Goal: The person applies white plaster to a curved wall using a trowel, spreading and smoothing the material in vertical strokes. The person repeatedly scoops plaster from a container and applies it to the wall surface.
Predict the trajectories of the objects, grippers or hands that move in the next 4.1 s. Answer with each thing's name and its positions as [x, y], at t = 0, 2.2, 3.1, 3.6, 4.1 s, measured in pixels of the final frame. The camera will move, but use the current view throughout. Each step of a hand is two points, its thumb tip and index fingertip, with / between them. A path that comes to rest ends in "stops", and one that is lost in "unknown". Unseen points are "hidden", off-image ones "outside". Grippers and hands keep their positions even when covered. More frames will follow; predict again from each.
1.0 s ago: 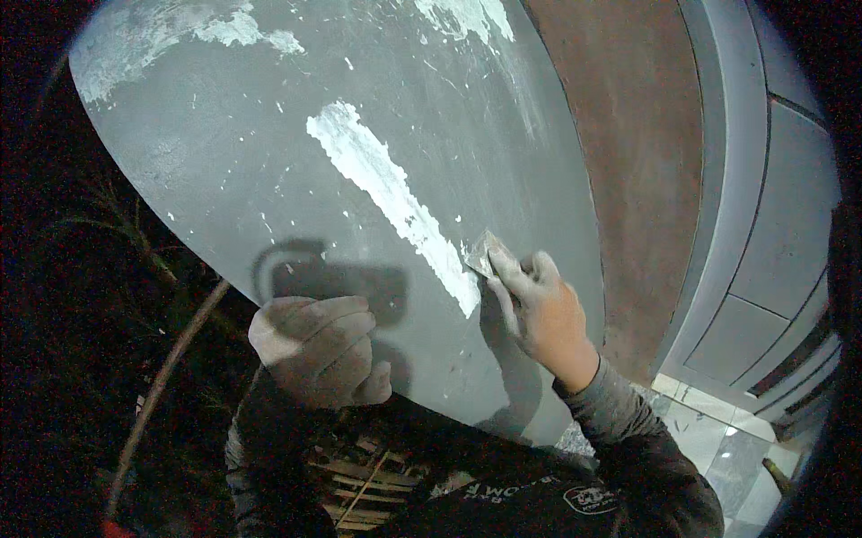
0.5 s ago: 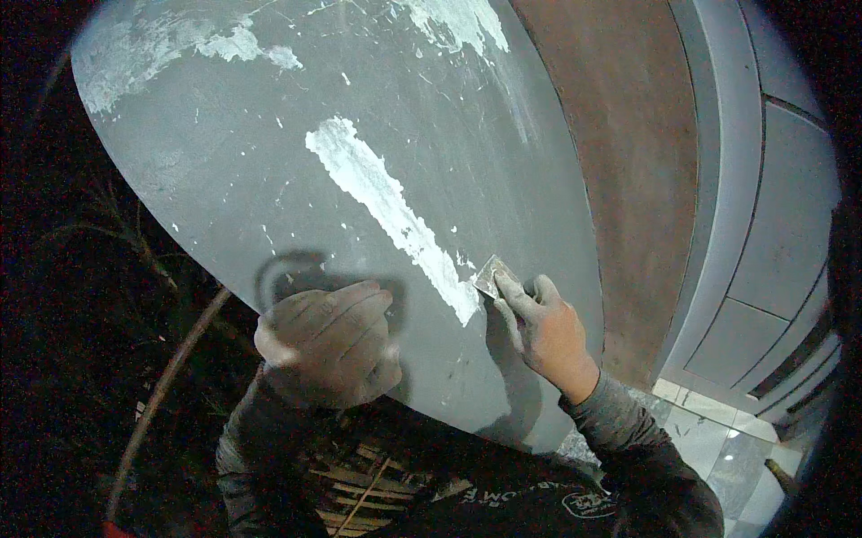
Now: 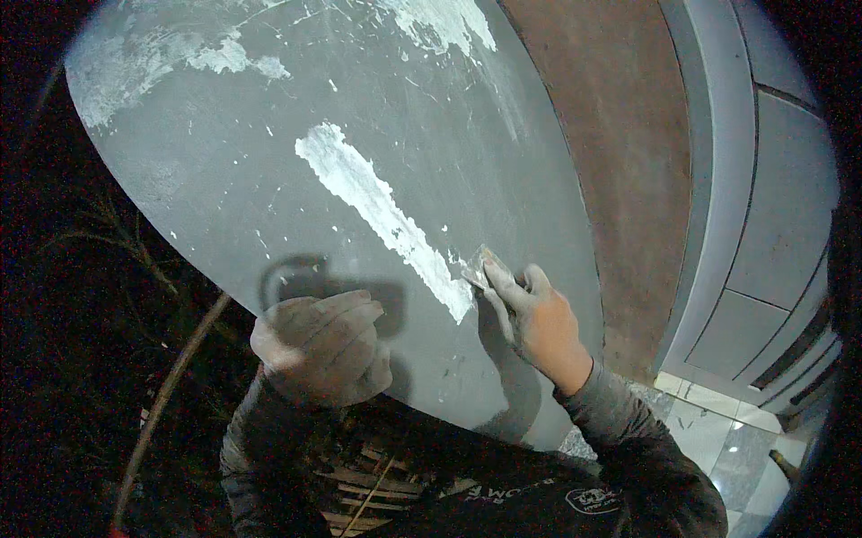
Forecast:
metal putty knife (scraper trowel): [486, 276] [456, 245] hidden hidden hidden
left hand: [375, 335]/[365, 339] [403, 351]/[388, 354] [311, 353]/[303, 336] [241, 429]/[224, 406] [226, 425]/[199, 392]
right hand: [493, 296]/[489, 261] [480, 280]/[467, 240] [461, 257]/[464, 238] [519, 330]/[529, 301] [580, 315]/[588, 282]

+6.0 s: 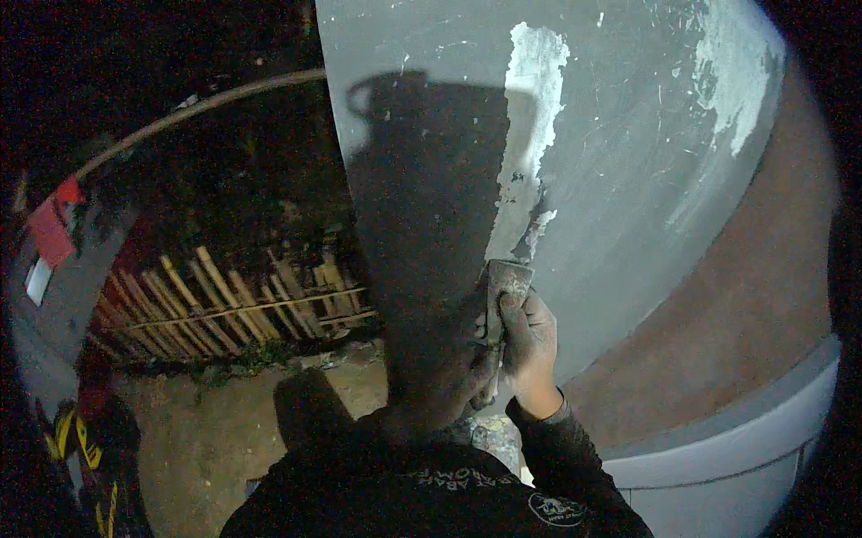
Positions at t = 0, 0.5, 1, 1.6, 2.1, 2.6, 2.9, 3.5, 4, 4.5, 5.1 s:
metal putty knife (scraper trowel): [505, 292] [472, 298] [479, 289] [479, 301] [479, 310] [505, 300] [513, 298] [523, 293] [538, 294] [539, 279] [556, 277]
left hand: [493, 365]/[497, 369] [457, 360]/[468, 356] [486, 367]/[482, 356] [484, 372]/[493, 389] [488, 371]/[495, 398] [501, 372]/[507, 388] [509, 375]/[515, 394] [522, 376]/[526, 396] [539, 363]/[545, 387] [551, 368]/[544, 391] [546, 361]/[546, 397]
right hand: [507, 296]/[488, 300] [477, 304]/[456, 322] [483, 308]/[462, 323] [480, 305]/[458, 331] [479, 305]/[463, 319] [514, 311]/[493, 329] [515, 311]/[498, 329] [525, 312]/[504, 329] [538, 288]/[513, 305] [525, 285]/[501, 292] [548, 275]/[517, 281]

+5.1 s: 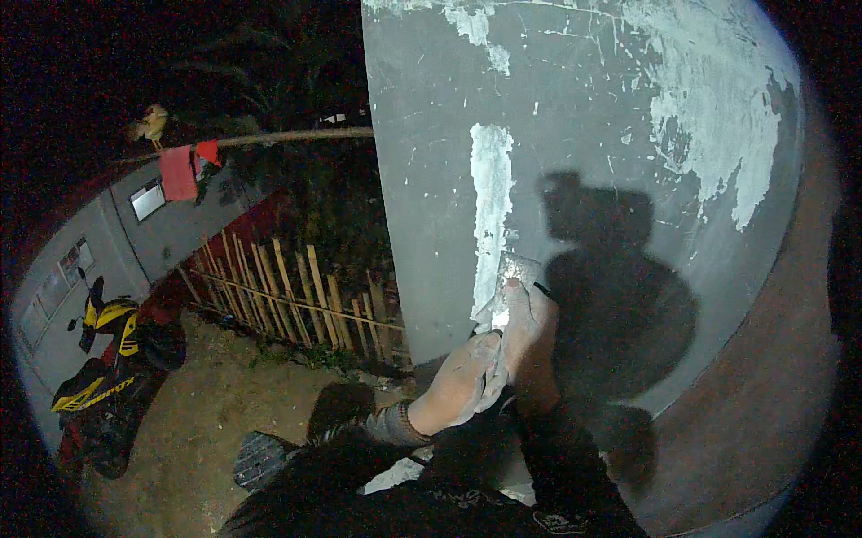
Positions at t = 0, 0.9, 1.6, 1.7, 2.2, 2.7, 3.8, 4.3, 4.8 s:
metal putty knife (scraper trowel): [515, 281] [513, 227] [514, 195] [514, 206] [528, 142] [518, 122] [508, 281] [497, 270] [486, 218]
left hand: [491, 331]/[488, 363] [488, 286]/[488, 321] [485, 253]/[514, 281] [495, 254]/[523, 274] [512, 234]/[522, 237] [522, 242]/[513, 197] [486, 364]/[490, 333] [478, 333]/[484, 331] [477, 282]/[491, 274]
right hand: [511, 279]/[496, 284] [512, 226]/[492, 239] [505, 199]/[496, 209] [505, 204]/[496, 210] [516, 184]/[519, 168] [510, 168]/[512, 153] [493, 291]/[488, 302] [488, 276]/[489, 278] [473, 214]/[477, 224]

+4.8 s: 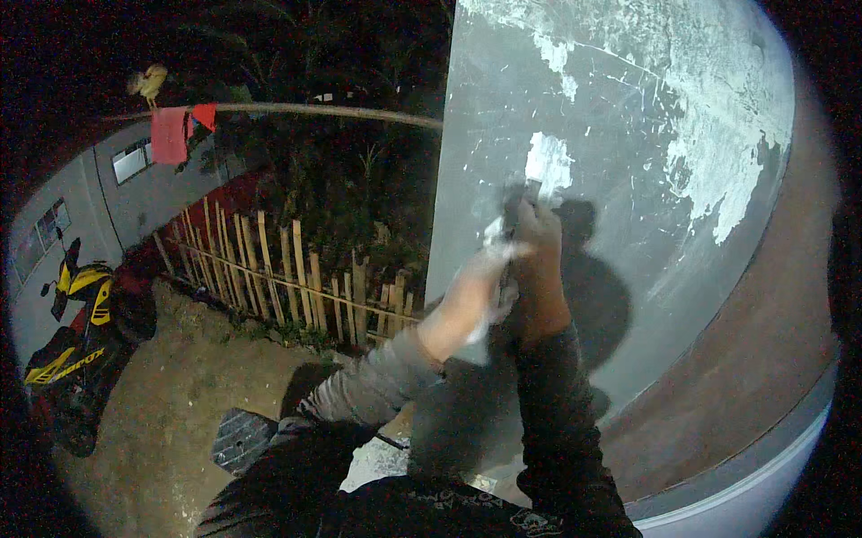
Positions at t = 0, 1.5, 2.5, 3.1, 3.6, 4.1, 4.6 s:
metal putty knife (scraper trowel): [521, 208] [537, 139] [509, 283] [539, 167] [545, 115] [558, 75] [496, 319]
left hand: [514, 261]/[523, 256] [526, 212]/[527, 177] [485, 328]/[501, 304] [541, 239]/[538, 218] [544, 198]/[544, 167] [564, 152]/[560, 150] [487, 369]/[479, 333]
right hand: [508, 204]/[507, 213] [513, 130]/[522, 132] [502, 282]/[510, 269] [525, 163]/[531, 150] [532, 130]/[537, 130] [559, 88]/[555, 93] [489, 306]/[483, 317]

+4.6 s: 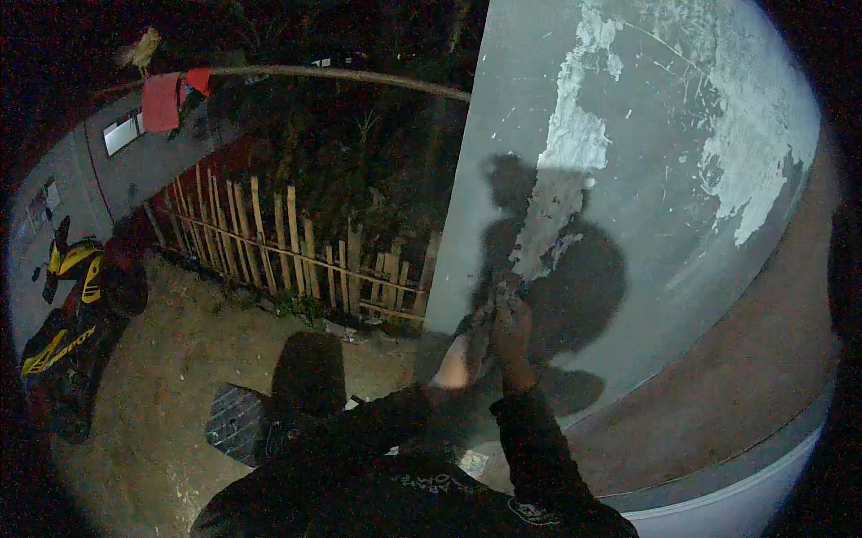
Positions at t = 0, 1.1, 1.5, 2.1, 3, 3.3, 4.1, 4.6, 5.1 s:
metal putty knife (scraper trowel): [505, 297] [555, 69] [558, 47] [500, 284] [482, 299] [489, 274] [493, 285] [501, 295] [509, 282]
left hand: [493, 349]/[486, 310] [553, 151]/[550, 138] [566, 85]/[568, 110] [478, 351]/[488, 328] [465, 339]/[469, 344] [475, 330]/[480, 329] [477, 350]/[477, 337] [485, 344]/[483, 352] [501, 331]/[497, 337]
right hand: [499, 283]/[491, 294] [543, 54]/[546, 67] [549, 47]/[554, 53] [495, 284]/[485, 289] [480, 297]/[477, 298] [485, 285]/[482, 290] [494, 289]/[489, 298] [504, 294]/[490, 306] [498, 276]/[484, 289]

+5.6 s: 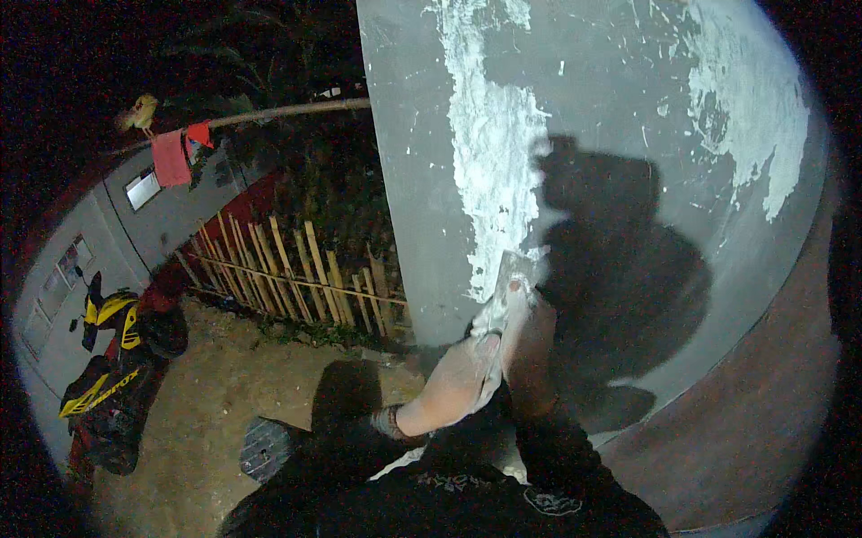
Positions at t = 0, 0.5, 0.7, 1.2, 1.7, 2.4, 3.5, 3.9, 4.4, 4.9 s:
metal putty knife (scraper trowel): [515, 281] [509, 274] [499, 267] [511, 274] [493, 322] [492, 317] [485, 319] [488, 318] [484, 317] [481, 303]
left hand: [493, 369]/[494, 347] [488, 370]/[491, 336] [479, 364]/[480, 335] [501, 347]/[497, 330] [476, 359]/[479, 384] [481, 364]/[489, 377] [474, 390]/[473, 367] [473, 371]/[479, 374] [464, 364]/[472, 370] [471, 376]/[468, 367]
right hand: [510, 288]/[500, 304] [507, 275]/[495, 293] [496, 275]/[484, 292] [509, 267]/[495, 279] [492, 315]/[478, 329] [487, 319]/[484, 332] [476, 319]/[465, 334] [469, 331]/[480, 321] [471, 323]/[473, 324] [475, 309]/[482, 306]

